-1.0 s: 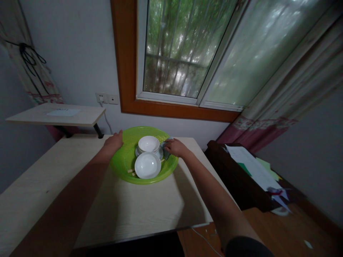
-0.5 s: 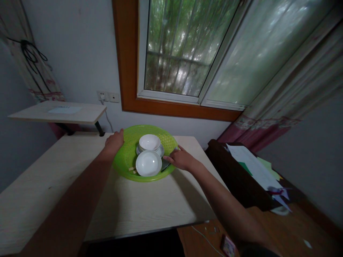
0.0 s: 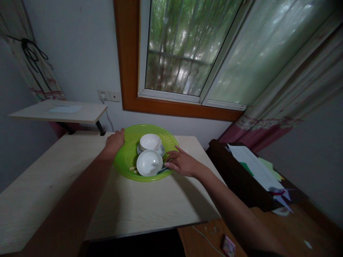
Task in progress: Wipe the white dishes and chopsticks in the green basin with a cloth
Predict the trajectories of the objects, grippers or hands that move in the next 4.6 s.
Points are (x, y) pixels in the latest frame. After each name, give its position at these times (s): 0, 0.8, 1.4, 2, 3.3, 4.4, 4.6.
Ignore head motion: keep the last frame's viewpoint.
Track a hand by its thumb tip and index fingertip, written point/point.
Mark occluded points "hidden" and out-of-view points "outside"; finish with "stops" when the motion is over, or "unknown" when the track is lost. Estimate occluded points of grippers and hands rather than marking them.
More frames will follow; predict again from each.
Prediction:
grey cloth: (163, 168) (166, 145) (161, 169) (167, 148) (168, 151) (163, 140) (163, 141)
left hand: (124, 140)/(123, 131) (123, 139)/(124, 132) (123, 139)/(123, 131) (123, 139)/(123, 131) (124, 139)/(124, 132) (126, 144)/(124, 131) (127, 140)/(130, 128)
right hand: (165, 165)/(166, 168) (167, 147)/(169, 149) (158, 164)/(167, 171) (166, 151)/(166, 152) (166, 152)/(168, 154) (168, 147)/(163, 147) (167, 147)/(163, 147)

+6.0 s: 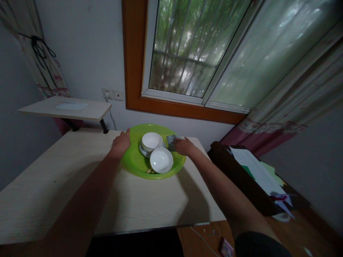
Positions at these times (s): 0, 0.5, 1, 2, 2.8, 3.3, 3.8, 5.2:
grey cloth: (171, 142) (175, 160) (170, 145) (165, 139) (165, 139) (177, 149) (176, 145) (176, 140)
left hand: (128, 138)/(128, 129) (128, 138)/(128, 129) (128, 138)/(129, 129) (132, 144)/(133, 133) (133, 136)/(130, 130) (130, 137)/(127, 133) stops
right hand: (175, 148)/(173, 150) (173, 161)/(178, 167) (174, 150)/(172, 153) (170, 146)/(167, 147) (170, 145)/(168, 146) (177, 155)/(177, 158) (178, 149)/(175, 152) (178, 137)/(176, 135)

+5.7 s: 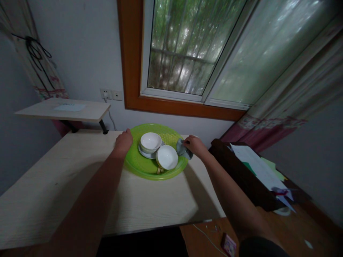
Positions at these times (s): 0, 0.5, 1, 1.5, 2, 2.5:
grey cloth: (183, 148) (183, 149) (174, 141) (174, 143) (174, 142) (178, 160)
right hand: (184, 144)/(183, 144) (184, 143)/(183, 144) (176, 137)/(175, 139) (174, 139)/(174, 140) (177, 144)/(176, 145) (176, 164)/(181, 169)

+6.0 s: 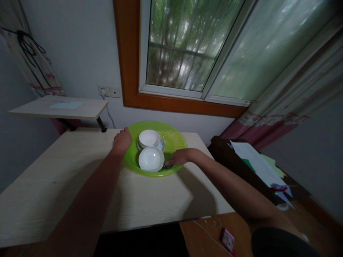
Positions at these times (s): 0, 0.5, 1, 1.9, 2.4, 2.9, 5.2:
green plastic basin: (154, 148) (155, 148) (155, 148) (154, 149) (152, 149) (149, 154) (151, 155)
grey cloth: hidden (179, 144) (172, 167) (179, 147) (167, 135) (163, 142) (146, 131)
white bowl: (149, 138) (149, 138) (149, 138) (145, 143) (144, 143) (141, 148) (144, 132)

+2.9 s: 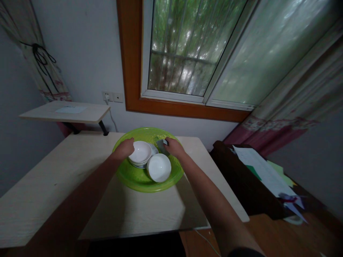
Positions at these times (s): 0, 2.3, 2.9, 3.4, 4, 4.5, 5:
grey cloth: (162, 146) (145, 135) (144, 140) (141, 142) (145, 139) (142, 142) (142, 142)
white bowl: (140, 151) (144, 136) (145, 138) (146, 137) (147, 138) (144, 135) (144, 136)
left hand: (132, 146)/(133, 144) (139, 129)/(141, 132) (139, 131)/(140, 134) (137, 130)/(139, 132) (140, 130)/(141, 133) (135, 128)/(137, 131) (137, 128)/(138, 132)
right hand: (164, 145)/(164, 143) (142, 147)/(143, 146) (140, 153)/(145, 140) (140, 153)/(139, 147) (138, 151)/(144, 139) (142, 149)/(143, 141) (145, 146)/(144, 144)

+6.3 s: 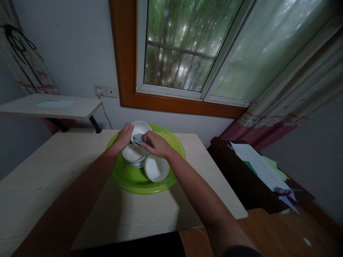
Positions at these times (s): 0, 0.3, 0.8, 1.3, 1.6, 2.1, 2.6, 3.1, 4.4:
grey cloth: (140, 139) (137, 138) (143, 133) (139, 139) (137, 133) (143, 132) (137, 135) (144, 130) (138, 137)
right hand: (140, 145)/(142, 142) (137, 148)/(133, 143) (134, 154)/(136, 136) (136, 149)/(141, 143) (133, 153)/(133, 141) (135, 150)/(142, 140) (135, 154)/(133, 144) (137, 148)/(143, 138) (136, 150)/(136, 145)

